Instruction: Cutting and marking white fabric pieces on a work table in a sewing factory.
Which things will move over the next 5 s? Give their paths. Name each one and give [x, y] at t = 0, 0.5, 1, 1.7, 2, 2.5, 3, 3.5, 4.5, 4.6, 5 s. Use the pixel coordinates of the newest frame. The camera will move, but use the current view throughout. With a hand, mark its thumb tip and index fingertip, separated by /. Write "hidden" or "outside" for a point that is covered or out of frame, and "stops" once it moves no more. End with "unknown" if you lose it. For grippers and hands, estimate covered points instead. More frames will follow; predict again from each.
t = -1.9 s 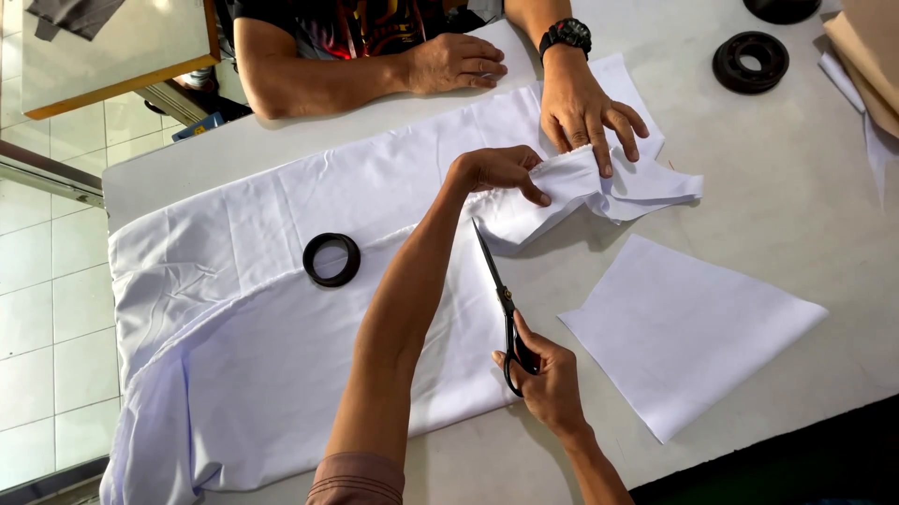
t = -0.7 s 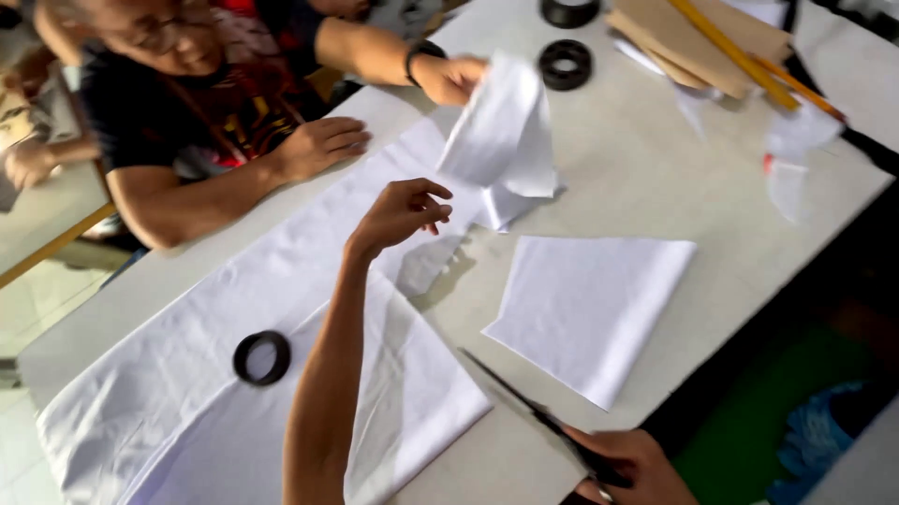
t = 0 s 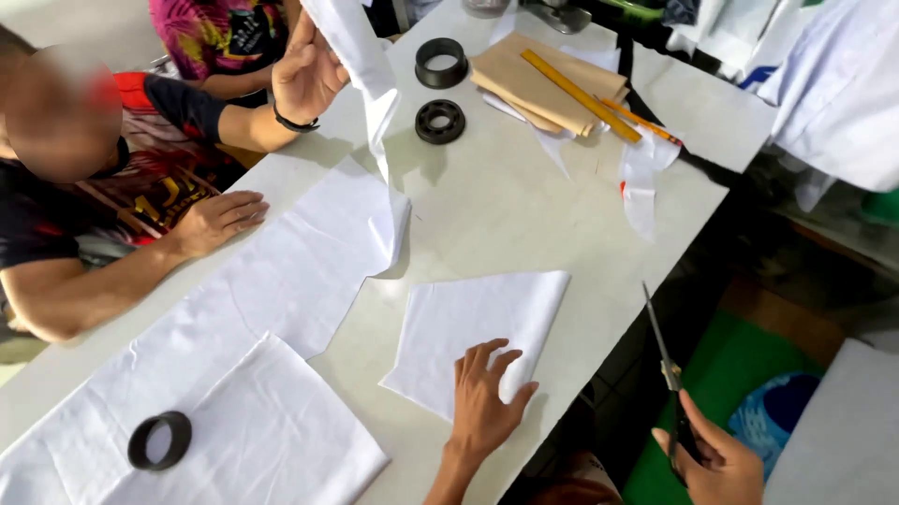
black tailor's scissors: [671, 375] [608, 277] [610, 239] [613, 195] [614, 176] [521, 188] [453, 186] [446, 192] [417, 208] [415, 208] [437, 204]
white fabric offcut strip: [362, 84] [362, 84] [383, 181] [411, 204] [511, 260] [478, 281] [470, 286] [463, 286] [450, 284] [450, 284] [458, 285]
large white fabric sheet: [225, 379] [225, 379] [225, 379] [225, 379] [242, 401] [225, 432] stops
left hand: [530, 381]/[518, 355] [493, 340]/[478, 330] [379, 212]/[383, 192] [447, 209]/[445, 205] [587, 317]/[585, 319] [550, 340]/[549, 346] [556, 337]/[554, 346] [558, 338]/[554, 346] [557, 336]/[550, 341] [557, 337]/[550, 341] [570, 318]/[574, 325]
right hand: [655, 439]/[684, 395] [636, 328]/[630, 287] unknown

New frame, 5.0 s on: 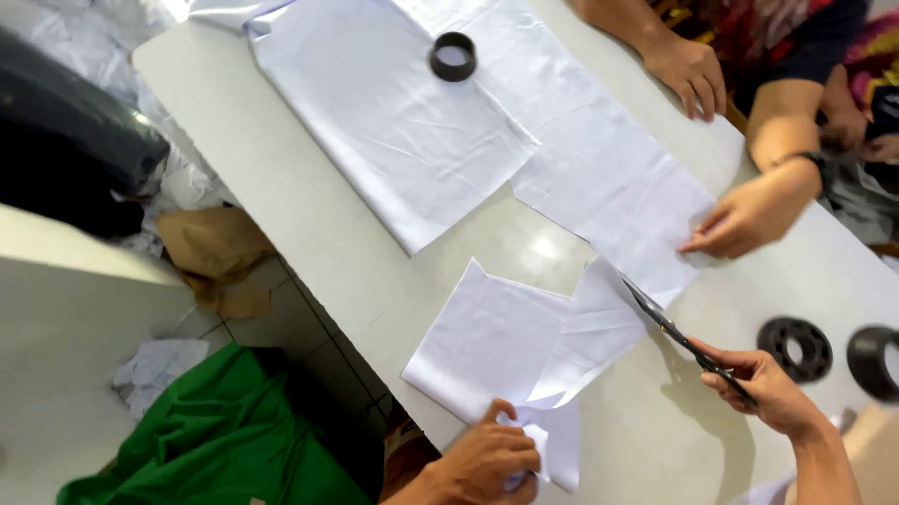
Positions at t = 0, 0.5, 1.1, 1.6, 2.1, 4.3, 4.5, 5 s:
black tailor's scissors: [671, 331] outside [675, 487] [678, 501] stops
yellow pencil: outside outside outside outside outside hidden outside [490, 375]
white fabric sleeve piece: [485, 351] [485, 351] [485, 351] [485, 351] [485, 351] [485, 351] [485, 351] [506, 370]
white fabric offcut strip: [583, 351] [697, 432] [789, 443] outside outside outside outside hidden
left hand: [532, 475]/[524, 478] [629, 359]/[639, 356] [662, 364]/[679, 365] outside outside outside/[561, 461] [517, 459]/[519, 454] [449, 336]/[484, 279]
right hand: [702, 378]/[686, 342] outside outside/[655, 499] outside outside unknown

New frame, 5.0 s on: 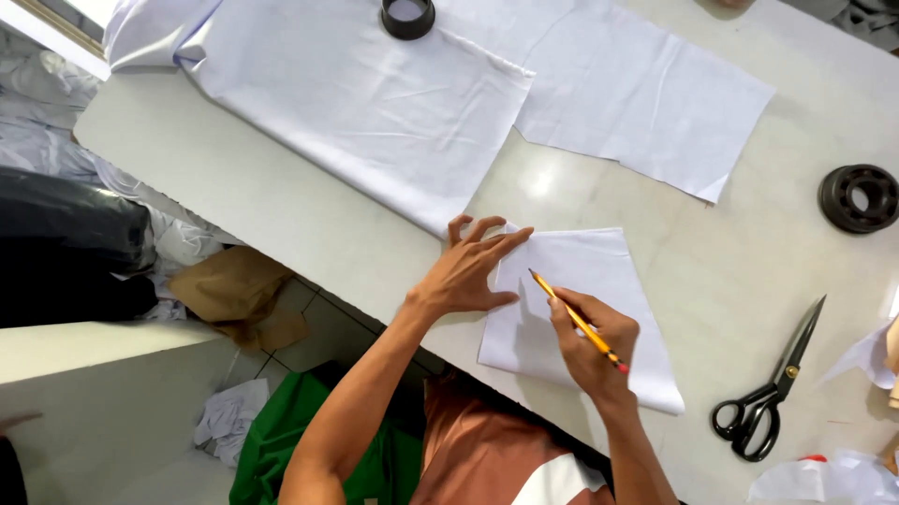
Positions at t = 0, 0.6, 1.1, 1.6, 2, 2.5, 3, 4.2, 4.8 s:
yellow pencil: [579, 321] [553, 285] [650, 345] [709, 396] [714, 436] [597, 332] [631, 337] [737, 428] [752, 470]
white fabric sleeve piece: [579, 309] [574, 315] [571, 310] [588, 329] [601, 331] [607, 328] [612, 337] [561, 277] [545, 293]
left hand: [515, 296]/[532, 228] [510, 300]/[519, 215] [517, 254]/[504, 223] [538, 325]/[543, 303] [555, 331]/[555, 317] [559, 321]/[573, 329] [574, 331]/[587, 338] [416, 299]/[418, 302] [630, 390]/[651, 371]
right hand: [558, 297]/[557, 288] [537, 271]/[529, 268] [623, 318]/[617, 310] [677, 361]/[671, 354] [688, 385]/[658, 380] [564, 327]/[579, 340] [596, 332]/[598, 343] [709, 392]/[716, 394] [762, 453]/[719, 440]

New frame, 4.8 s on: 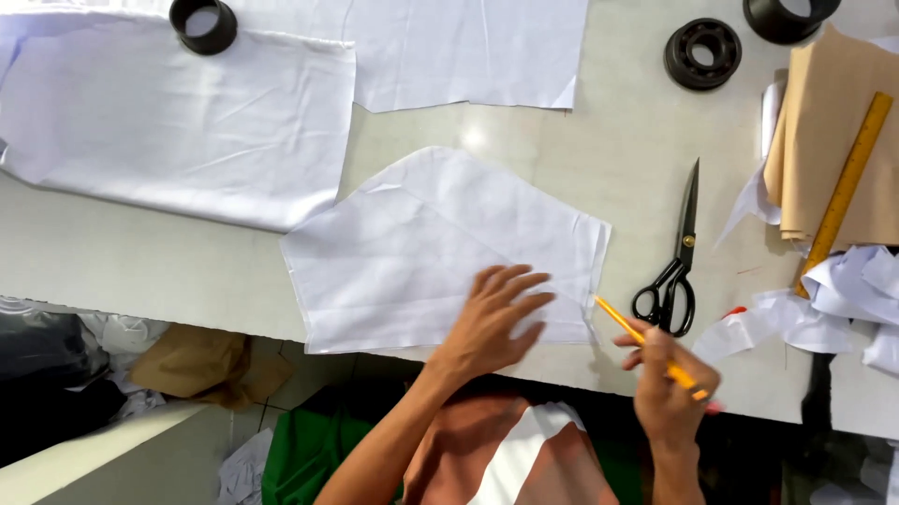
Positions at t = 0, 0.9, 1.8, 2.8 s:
yellow pencil: [655, 353] [724, 434] [645, 376] [642, 299]
white fabric sleeve piece: [442, 257] [442, 257] [429, 261] [512, 266]
left hand: [537, 321]/[547, 295] [562, 343]/[578, 282] [485, 281]/[474, 241] [438, 297]/[421, 287]
right hand: [661, 334]/[629, 336] [709, 397]/[684, 399] [627, 360]/[616, 347] [627, 288]/[623, 285]

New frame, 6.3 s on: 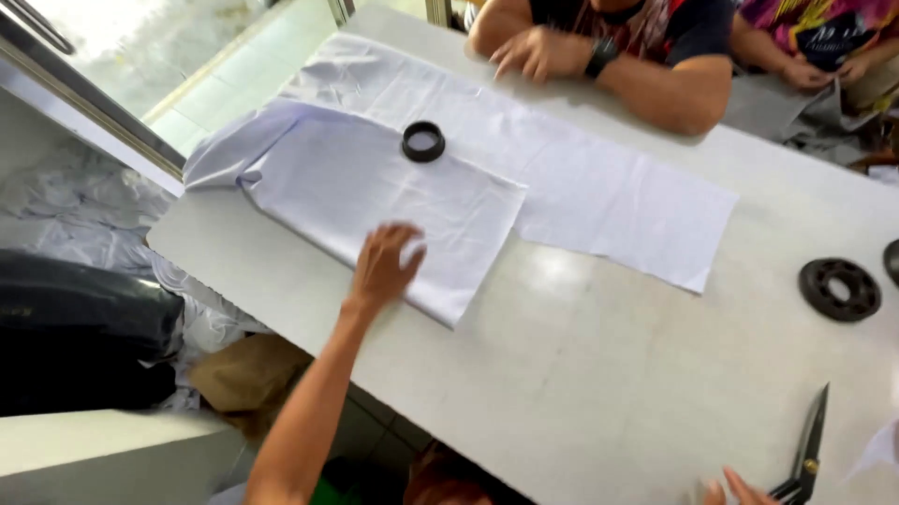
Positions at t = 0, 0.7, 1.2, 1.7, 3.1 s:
black tailor's scissors: [808, 463] [808, 463] [808, 463] [808, 463] [623, 421]
left hand: [423, 254]/[422, 235] [429, 236]/[411, 197] [388, 216]/[374, 176] [401, 239]/[400, 215] [429, 164]/[431, 133]

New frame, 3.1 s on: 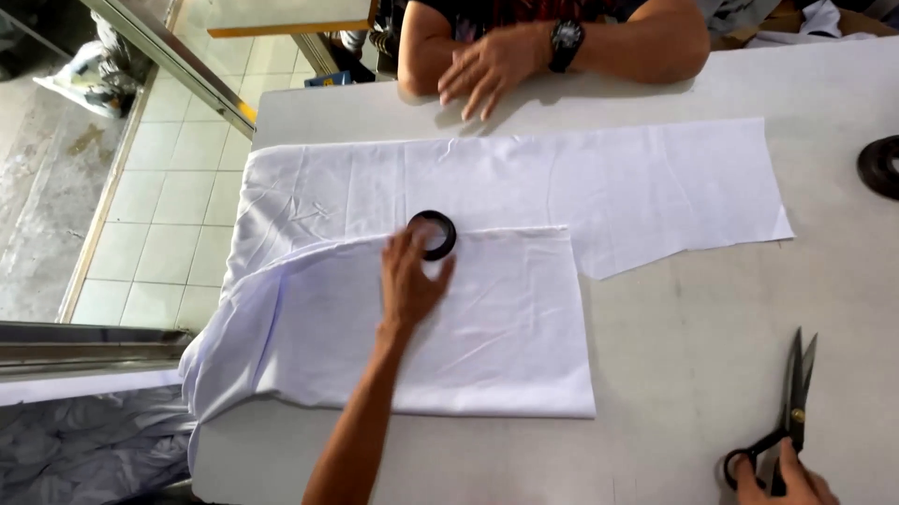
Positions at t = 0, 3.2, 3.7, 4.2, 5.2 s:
large white fabric sheet: [449, 267] [160, 367] [368, 319] [455, 269] [471, 314]
left hand: [455, 264]/[439, 231] outside outside/[193, 501] [261, 324]/[258, 302] [312, 396]/[285, 386]

